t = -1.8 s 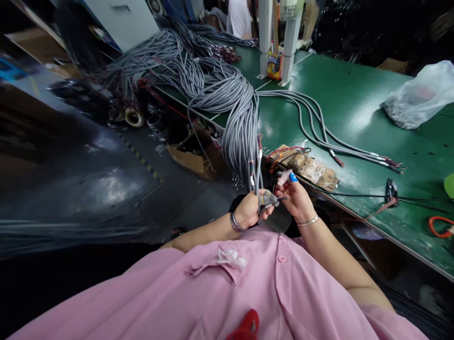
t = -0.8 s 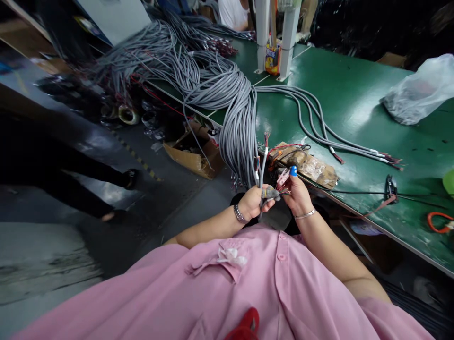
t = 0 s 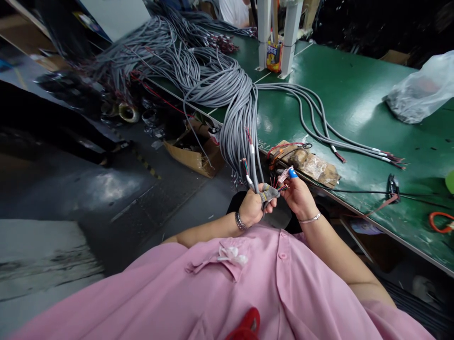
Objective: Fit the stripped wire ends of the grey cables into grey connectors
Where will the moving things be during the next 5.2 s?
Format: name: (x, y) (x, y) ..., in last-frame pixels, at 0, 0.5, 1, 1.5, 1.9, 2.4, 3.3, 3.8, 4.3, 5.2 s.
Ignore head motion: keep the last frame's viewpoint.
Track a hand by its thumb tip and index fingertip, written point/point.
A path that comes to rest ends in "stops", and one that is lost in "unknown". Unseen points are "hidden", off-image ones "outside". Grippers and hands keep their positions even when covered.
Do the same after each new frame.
left hand: (275, 191)/(274, 196) (278, 192)/(275, 196) (279, 190)/(277, 194) (274, 195)/(273, 199) (273, 190)/(272, 193) (274, 189)/(274, 193) (280, 200)/(276, 205) (274, 194)/(272, 199) stops
right hand: (292, 170)/(284, 176) (291, 170)/(284, 174) (292, 169)/(284, 175) (295, 169)/(285, 174) (295, 170)/(285, 175) (296, 167)/(286, 173) (281, 195)/(281, 197) (279, 193)/(278, 192) (278, 191)/(279, 193) (300, 176)/(285, 183)

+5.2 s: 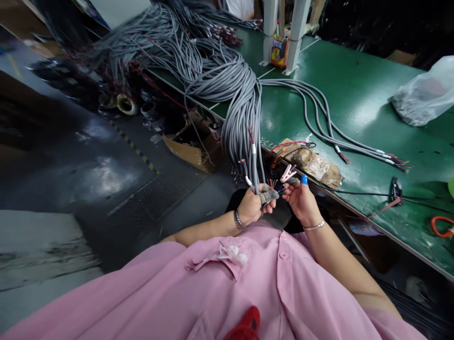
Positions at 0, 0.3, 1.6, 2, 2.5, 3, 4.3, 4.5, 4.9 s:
grey cables with stripped wire ends: (255, 183) (262, 179) (262, 181) (263, 180) (260, 182) (260, 181) (269, 189) (264, 187) (255, 185)
left hand: (276, 192)/(273, 197) (283, 189)/(279, 193) (283, 191)/(278, 195) (283, 189)/(279, 193) (281, 193)/(277, 198) (280, 189)/(276, 194) (285, 201)/(281, 204) (283, 198)/(280, 202) (275, 190)/(272, 196)
right hand: (303, 176)/(288, 182) (299, 171)/(286, 179) (296, 170)/(288, 174) (295, 167)/(284, 174) (303, 167)/(287, 173) (296, 169)/(288, 174) (281, 194)/(281, 195) stops

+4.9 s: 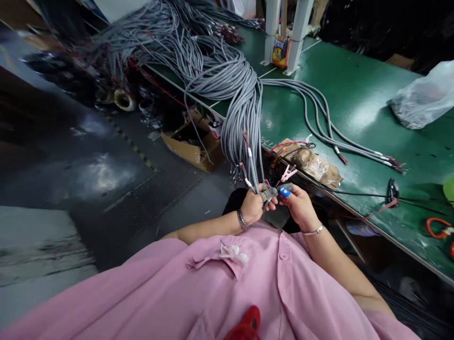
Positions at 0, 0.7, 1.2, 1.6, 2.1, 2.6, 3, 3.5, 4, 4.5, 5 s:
grey cables with stripped wire ends: (255, 184) (259, 186) (256, 184) (257, 180) (260, 181) (256, 182) (258, 179) (258, 182) (268, 188) (257, 186) (251, 183)
left hand: (275, 189)/(272, 195) (277, 193)/(272, 197) (276, 189)/(271, 195) (278, 188)/(274, 193) (279, 186)/(275, 192) (277, 188)/(274, 192) (278, 184)/(275, 188) (277, 187)/(273, 192) (282, 200)/(277, 202) (276, 193)/(273, 198) (270, 188)/(269, 193)
right hand: (282, 191)/(282, 192) (278, 190)/(281, 193) (280, 187)/(281, 191) (300, 171)/(286, 177) (299, 168)/(286, 175) (297, 170)/(288, 175) (296, 168)/(284, 173) (301, 170)/(283, 178) (279, 193)/(278, 194) (279, 192)/(280, 193) (278, 188)/(280, 191)

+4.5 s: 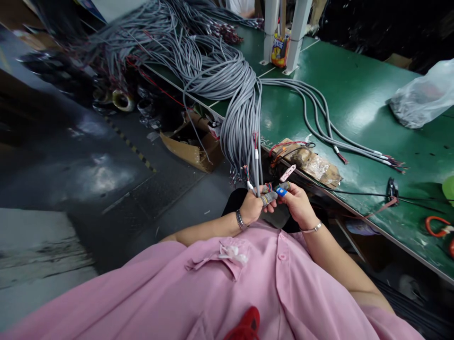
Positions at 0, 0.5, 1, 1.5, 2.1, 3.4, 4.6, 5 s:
grey cables with stripped wire ends: (257, 186) (251, 183) (252, 183) (252, 184) (251, 183) (262, 180) (255, 182) (260, 177)
left hand: (276, 193)/(273, 198) (270, 188)/(269, 193) (270, 188)/(268, 192) (272, 190)/(271, 196) (270, 190)/(267, 194) (283, 187)/(279, 193) (276, 189)/(272, 194) (279, 185)/(277, 189)
right hand: (279, 191)/(280, 193) (278, 187)/(280, 191) (281, 186)/(283, 189) (279, 187)/(279, 188) (287, 183)/(282, 186) (296, 166)/(289, 172) (299, 177)/(287, 182) (298, 170)/(291, 178)

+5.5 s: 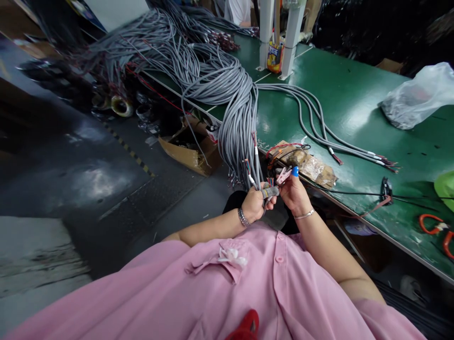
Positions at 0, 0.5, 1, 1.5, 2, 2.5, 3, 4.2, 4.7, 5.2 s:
grey cables with stripped wire ends: (258, 180) (263, 189) (260, 189) (253, 185) (258, 178) (259, 179) (254, 181) (262, 193) (279, 234) (268, 237)
left hand: (277, 189)/(273, 193) (279, 201)/(275, 204) (277, 198)/(274, 204) (272, 193)/(269, 198) (275, 187)/(273, 189) (276, 189)/(274, 192) (273, 187)/(271, 191) (277, 204)/(279, 209) (288, 242)/(286, 234) (261, 221)/(276, 218)
right hand: (297, 168)/(284, 175) (275, 194)/(274, 194) (276, 193)/(276, 194) (285, 185)/(281, 189) (293, 172)/(283, 179) (295, 168)/(285, 176) (292, 170)/(283, 175) (298, 195)/(289, 193) (305, 238)/(304, 232) unknown

